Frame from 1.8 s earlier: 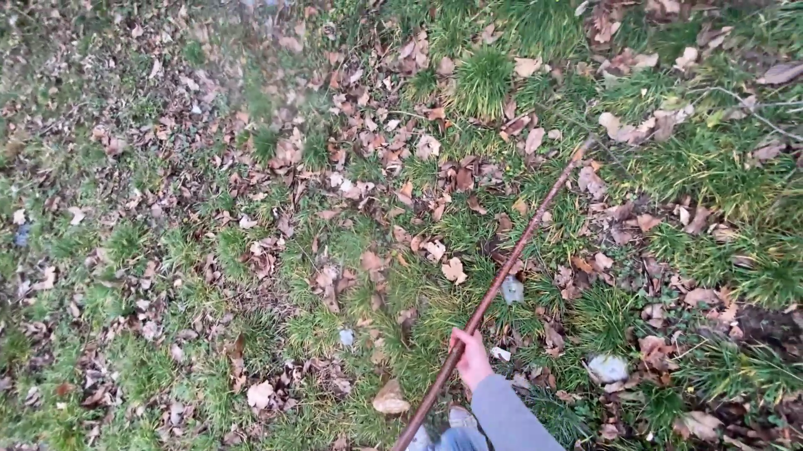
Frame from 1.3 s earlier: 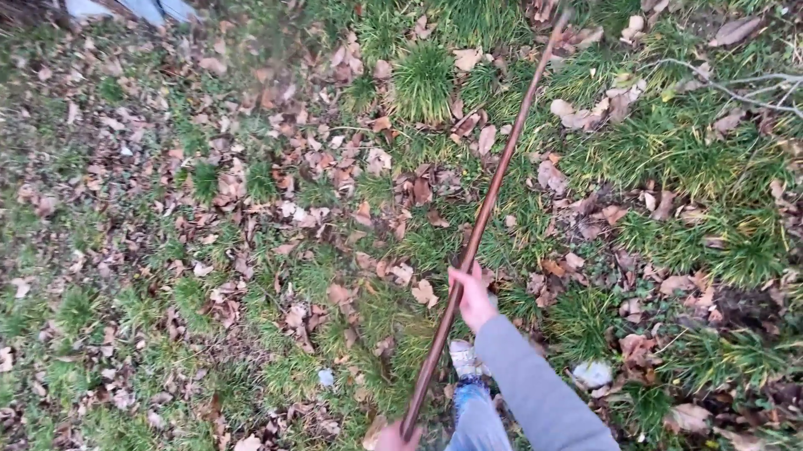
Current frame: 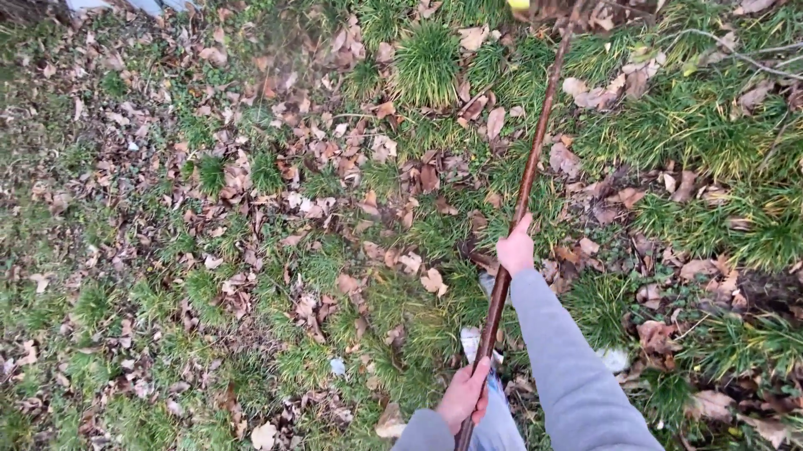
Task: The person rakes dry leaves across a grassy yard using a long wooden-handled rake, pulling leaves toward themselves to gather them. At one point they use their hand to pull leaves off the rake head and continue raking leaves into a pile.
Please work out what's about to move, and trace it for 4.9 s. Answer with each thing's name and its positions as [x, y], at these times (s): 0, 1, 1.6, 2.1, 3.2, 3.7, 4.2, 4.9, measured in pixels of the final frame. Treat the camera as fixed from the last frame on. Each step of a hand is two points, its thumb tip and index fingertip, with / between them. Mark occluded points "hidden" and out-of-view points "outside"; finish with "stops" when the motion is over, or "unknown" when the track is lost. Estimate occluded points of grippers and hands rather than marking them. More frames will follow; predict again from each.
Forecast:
wooden-handled rake: [523, 207] [514, 240] [531, 129] [518, 129] [487, 202] [491, 205] [518, 259] [557, 182]
bunch of dry leaves: [583, 13] [578, 39] outside [566, 2] [543, 61] [528, 52] [555, 92] [567, 73]
yellow wrapper: [518, 5] [489, 31] hidden hidden hidden hidden hidden [574, 47]
left hand: [487, 357]/[485, 383] [489, 428]/[482, 431] [516, 274]/[510, 277] [499, 256]/[500, 274] [458, 393]/[445, 398] [446, 428]/[443, 424] outside [478, 355]/[477, 348]
right hand: [505, 239]/[531, 213] [488, 263]/[502, 265] [512, 145]/[522, 144] [508, 163]/[524, 143] [455, 253]/[471, 253] [455, 264]/[463, 270] [473, 319]/[477, 314] [525, 210]/[529, 209]

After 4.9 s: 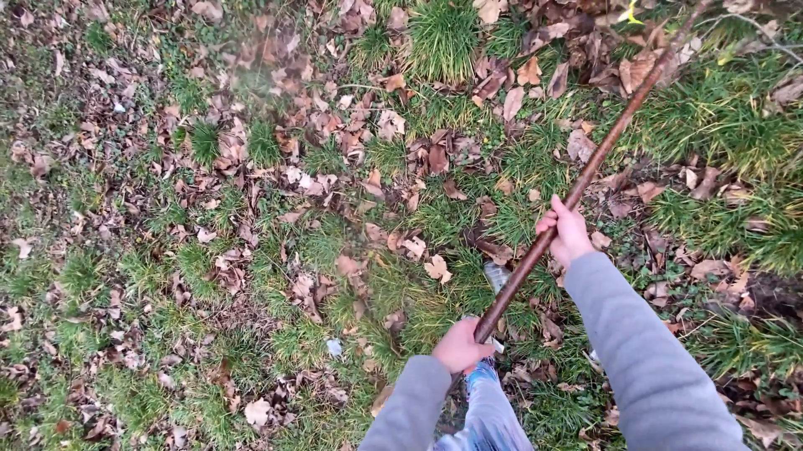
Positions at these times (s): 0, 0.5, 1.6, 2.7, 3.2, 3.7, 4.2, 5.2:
wooden-handled rake: [592, 169] [531, 190] [511, 264] [525, 266] [451, 392] [445, 302] [438, 229] [427, 336]
bunch of dry leaves: [615, 44] [596, 45] [584, 88] [575, 85] [546, 177] [504, 206] [504, 206] [484, 203]
yellow wrapper: [630, 13] hidden [551, 44] [537, 44] [478, 134] [423, 200] stops
left hand: [494, 351]/[492, 343] [508, 388]/[503, 361] outside outside unknown
right hand: [551, 198]/[553, 196] [515, 201]/[524, 196] [473, 291]/[486, 297] [494, 292]/[513, 290] [425, 420]/[429, 428] [414, 362]/[429, 347] [429, 276]/[449, 244] [413, 372]/[424, 361]

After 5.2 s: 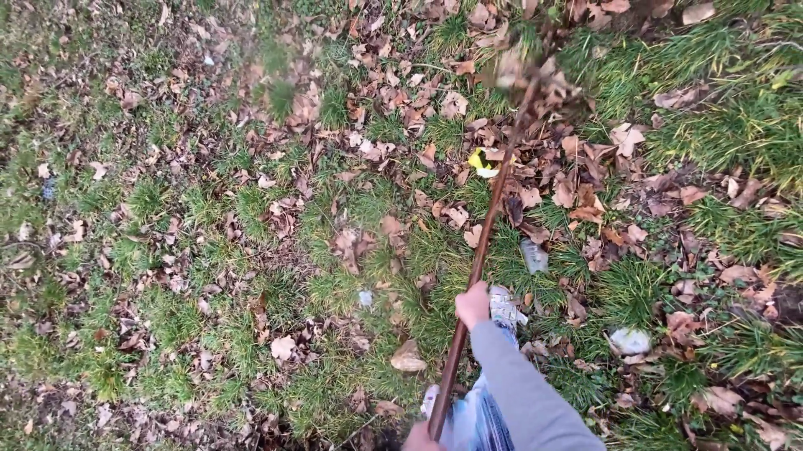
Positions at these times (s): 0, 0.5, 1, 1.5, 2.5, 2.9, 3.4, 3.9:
wooden-handled rake: [477, 269] [399, 397] [416, 360] [487, 249] [423, 376] outside outside [568, 383]
bunch of dry leaves: [546, 165] [524, 215] [525, 239] [520, 181] [520, 217] [491, 288] [464, 313] [432, 280]
yellow wrapper: [481, 163] [463, 214] hidden hidden hidden hidden [434, 237] [433, 219]
small clear plastic bottle: [534, 256] [534, 256] [534, 256] [534, 256] [534, 256] [534, 256] outside [576, 410]
right hand: [460, 296]/[470, 291] [370, 418]/[373, 411] [392, 374]/[396, 363] [500, 197]/[506, 197] [435, 322]/[442, 320] [353, 445]/[352, 439] outside [598, 301]/[615, 295]

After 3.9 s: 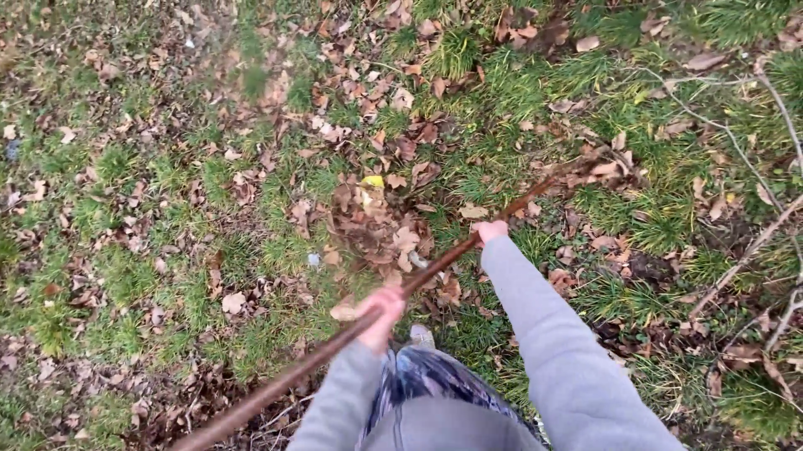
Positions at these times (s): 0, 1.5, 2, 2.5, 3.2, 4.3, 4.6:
wooden-handled rake: [433, 269] outside [336, 408] [427, 341] [375, 354] outside outside
left hand: [407, 301]/[398, 306] outside outside [404, 375]/[403, 374] outside outside outside
right hand: [469, 226]/[485, 226] outside [368, 337]/[375, 335] [504, 286]/[503, 289] [419, 311]/[418, 302] outside outside

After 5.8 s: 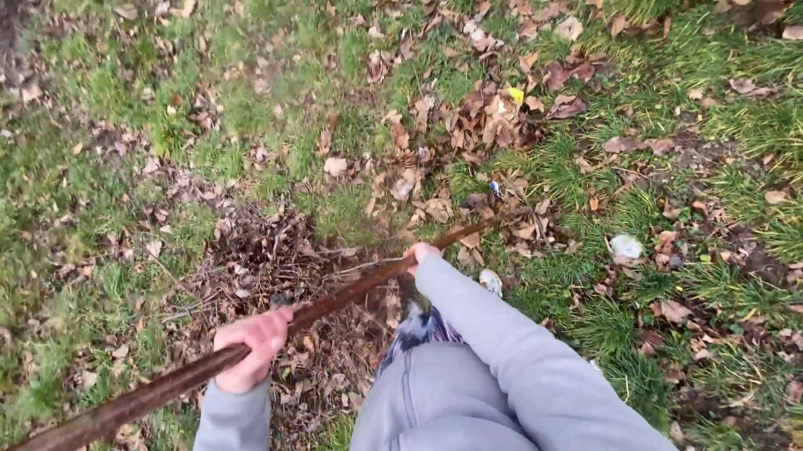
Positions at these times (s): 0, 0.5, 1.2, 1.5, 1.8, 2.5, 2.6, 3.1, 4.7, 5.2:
wooden-handled rake: [376, 277] [311, 284] [432, 189] [497, 101] [537, 60] [529, 88] [519, 105] [467, 147] [450, 101] [515, 96]
bunch of dry leaves: [492, 119] [492, 119] [492, 119] [492, 119] [492, 119] [492, 119] [492, 119] [500, 104] [404, 143] [401, 148]
yellow wrapper: [516, 95] [516, 95] [516, 95] [516, 95] [516, 95] [516, 95] [516, 95] [516, 95] [386, 88] [359, 159]
left hand: [274, 340]/[260, 360] outside [355, 264]/[354, 273] [454, 128]/[454, 139] [546, 51]/[545, 49] [513, 98]/[514, 102] [497, 124]/[498, 122] [424, 181]/[429, 177] [400, 114]/[395, 123] [516, 91]/[511, 96]
right hand: [407, 249]/[408, 244] [327, 253]/[333, 244] [446, 167]/[450, 165] [515, 82]/[527, 83] [546, 42]/[563, 41] [531, 76]/[547, 80] [524, 101]/[540, 100] [474, 140]/[486, 136] [458, 86]/[467, 86] [517, 91]/[531, 90]

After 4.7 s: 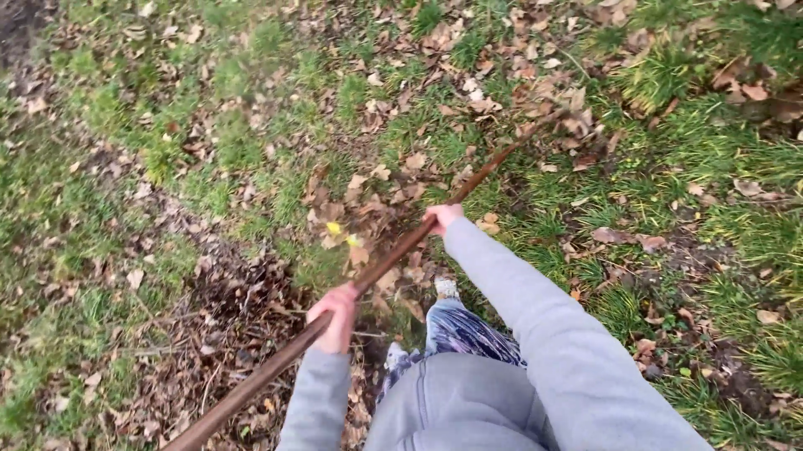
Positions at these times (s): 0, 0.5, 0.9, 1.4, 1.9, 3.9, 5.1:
wooden-handled rake: [404, 247] [482, 230] [459, 258] [342, 337] [226, 420] [402, 307] [292, 353]
bunch of dry leaves: [383, 225] [381, 229] [381, 229] [381, 229] [341, 296] [375, 255] [352, 243]
yellow wrapper: [336, 231] [339, 232] [339, 232] [339, 232] [322, 271] [329, 234] [329, 234]
left hand: [333, 288]/[328, 296] [472, 248]/[466, 254] [413, 309]/[411, 316] [223, 437]/outside outside [287, 366]/[270, 391] unknown
right hand: [423, 213]/[436, 208] [492, 209]/[509, 205] [471, 233]/[484, 229] [364, 302]/[366, 302] [258, 358]/[263, 346] [435, 283]/[441, 280] [312, 305]/[316, 303]

